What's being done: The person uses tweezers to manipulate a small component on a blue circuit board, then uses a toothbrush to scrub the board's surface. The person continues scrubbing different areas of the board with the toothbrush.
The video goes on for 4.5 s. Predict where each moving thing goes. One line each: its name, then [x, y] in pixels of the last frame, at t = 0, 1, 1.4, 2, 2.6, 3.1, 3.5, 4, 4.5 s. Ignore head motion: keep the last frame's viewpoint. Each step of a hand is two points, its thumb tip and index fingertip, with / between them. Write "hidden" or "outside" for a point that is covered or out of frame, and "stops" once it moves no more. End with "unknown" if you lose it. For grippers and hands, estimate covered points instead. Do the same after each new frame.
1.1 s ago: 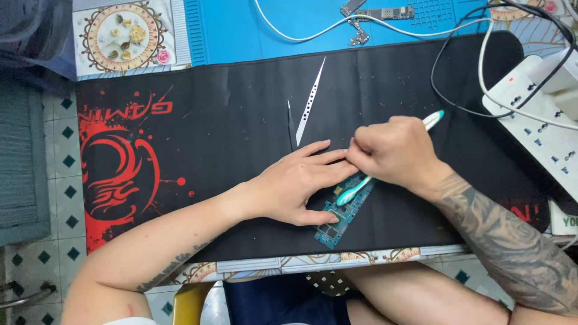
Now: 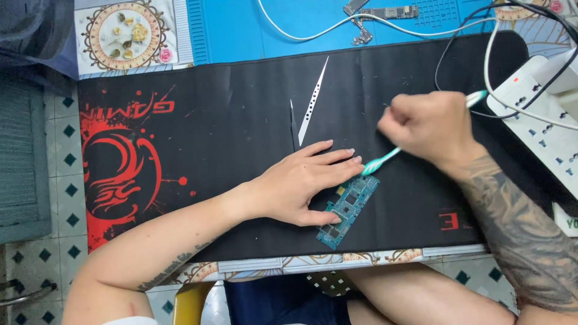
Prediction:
white and green toothbrush: [424, 133] [420, 138] [419, 137] [404, 148] [404, 152] [404, 156] [423, 127] [418, 117] [408, 104]
left hand: [336, 220]/[363, 169] [337, 219]/[362, 169] [337, 220]/[362, 168] [337, 220]/[362, 167] [338, 220]/[362, 166] [338, 219]/[362, 166] [337, 214]/[364, 158] [348, 255]/[377, 199] [332, 230]/[375, 225]
right hand: [392, 112]/[410, 130] [383, 115]/[402, 135] [385, 111]/[403, 133] [371, 122]/[393, 144] [366, 133]/[393, 151] [363, 140]/[393, 154] [399, 86]/[415, 116] [361, 102]/[371, 112] [328, 119]/[306, 101]

